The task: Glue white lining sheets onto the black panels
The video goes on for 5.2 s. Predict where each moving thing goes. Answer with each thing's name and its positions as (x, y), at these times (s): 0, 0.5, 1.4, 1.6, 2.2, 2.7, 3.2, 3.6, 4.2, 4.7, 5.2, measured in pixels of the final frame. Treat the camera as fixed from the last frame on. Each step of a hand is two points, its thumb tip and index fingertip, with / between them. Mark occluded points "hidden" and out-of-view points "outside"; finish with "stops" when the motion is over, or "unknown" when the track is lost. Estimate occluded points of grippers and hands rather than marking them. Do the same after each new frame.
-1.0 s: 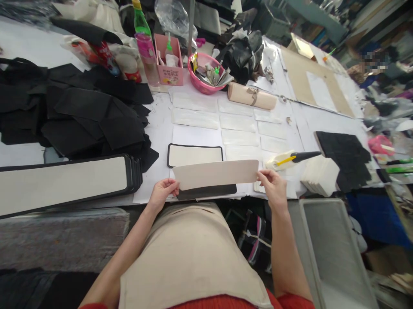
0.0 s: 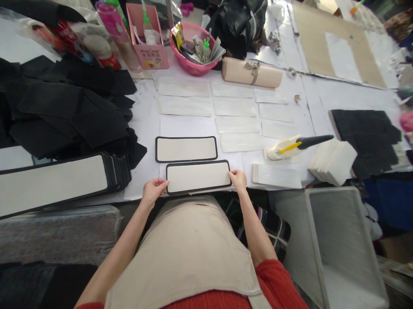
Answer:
left hand: (171, 182)/(166, 184) (171, 181)/(168, 183) (170, 182)/(168, 183) (170, 182)/(168, 183) (171, 182)/(168, 184) (171, 182)/(168, 184) (169, 182)/(164, 184) (193, 183)/(194, 169) (185, 183)/(184, 168) (176, 180)/(170, 166) (170, 184)/(169, 180)
right hand: (230, 173)/(229, 174) (230, 174)/(228, 174) (229, 174)/(229, 175) (230, 174)/(229, 175) (229, 174)/(228, 175) (229, 174)/(229, 175) (232, 169)/(233, 167) (196, 176)/(196, 163) (215, 173)/(218, 160) (223, 170)/(228, 161) (228, 175)/(229, 170)

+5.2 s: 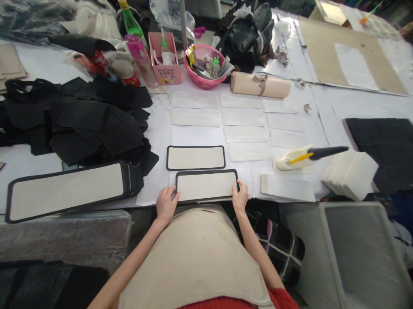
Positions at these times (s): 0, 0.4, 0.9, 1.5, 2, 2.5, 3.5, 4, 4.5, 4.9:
white lining sheet: (206, 186) (208, 187) (195, 160) (192, 157) stops
white lining sheet: (197, 117) (197, 117) (197, 117) (197, 117) (197, 117) (197, 118) (224, 149) (232, 174) (239, 173) (231, 174)
black rounded panel: (206, 186) (208, 187) (195, 160) (192, 157) stops
left hand: (179, 192)/(178, 188) (182, 192)/(179, 190) (168, 160)/(165, 160) (162, 160)/(160, 160) (180, 188)/(181, 188) (181, 188)/(183, 187) (192, 165)/(190, 160) (201, 173)/(199, 168) (203, 173)/(202, 172) (191, 175)/(188, 173)
right hand: (235, 186)/(237, 180) (238, 186)/(239, 180) (227, 158)/(228, 153) (226, 138)/(225, 139) (221, 118)/(222, 120) (221, 117)/(222, 117) (257, 136)/(260, 142) (278, 167)/(280, 173) (284, 173)/(279, 170) (283, 176)/(287, 174)

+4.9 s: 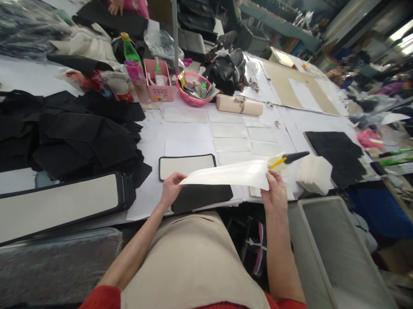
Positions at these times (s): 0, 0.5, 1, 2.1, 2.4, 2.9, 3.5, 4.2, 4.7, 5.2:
white lining sheet: (227, 175) (214, 181) (209, 188) (202, 194) stops
left hand: (189, 181)/(186, 179) (179, 192)/(176, 191) (178, 199)/(174, 201) (179, 199)/(173, 203) (179, 198)/(173, 203) (177, 198)/(173, 202) stops
right hand: (267, 173)/(270, 171) (250, 177)/(250, 174) (242, 182)/(242, 181) (231, 187)/(230, 189) stops

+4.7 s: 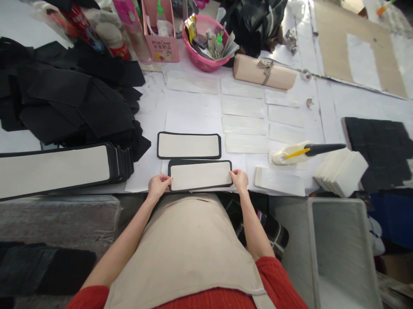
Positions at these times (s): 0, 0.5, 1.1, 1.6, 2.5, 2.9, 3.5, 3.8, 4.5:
white lining sheet: (201, 175) (201, 175) (198, 175) (200, 173) (202, 175) (202, 175) (198, 167) (191, 146) (191, 146)
black rounded panel: (201, 175) (201, 175) (201, 175) (201, 175) (201, 175) (201, 176) (198, 167) (191, 145) (190, 146)
left hand: (173, 178)/(170, 180) (173, 178)/(170, 180) (179, 175)/(178, 169) (197, 179)/(198, 164) (188, 179)/(187, 164) (169, 185)/(170, 180) (166, 172)/(163, 171) (160, 146)/(157, 146) (197, 149)/(194, 136)
right hand: (232, 172)/(231, 174) (231, 172)/(232, 174) (215, 172)/(215, 164) unknown

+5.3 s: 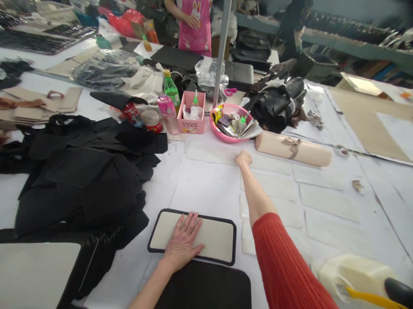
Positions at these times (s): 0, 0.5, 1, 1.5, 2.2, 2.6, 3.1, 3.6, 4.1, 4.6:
white lining sheet: (213, 153) (218, 161) (231, 185) outside outside outside outside outside (194, 296) (196, 294)
left hand: (201, 244)/(203, 220) (201, 244)/(202, 220) (201, 245)/(201, 220) (198, 282)/(197, 261) outside outside outside outside outside outside/(146, 306)

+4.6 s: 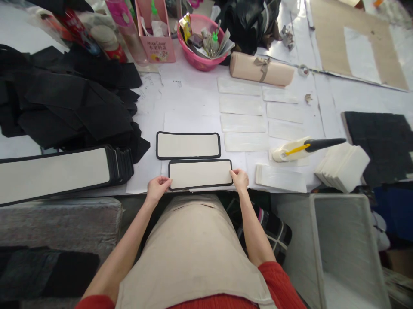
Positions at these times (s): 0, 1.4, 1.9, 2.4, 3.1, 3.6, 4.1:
left hand: (173, 180)/(170, 182) (173, 178)/(171, 181) (174, 178)/(171, 181) (174, 178)/(171, 180) (173, 178)/(171, 180) (172, 178)/(169, 181) (193, 178)/(196, 165)
right hand: (232, 172)/(232, 173) (232, 171)/(231, 173) (232, 172)/(231, 173) (231, 171)/(231, 173) (231, 171)/(233, 173) (237, 169)/(236, 172) (198, 175)/(199, 162)

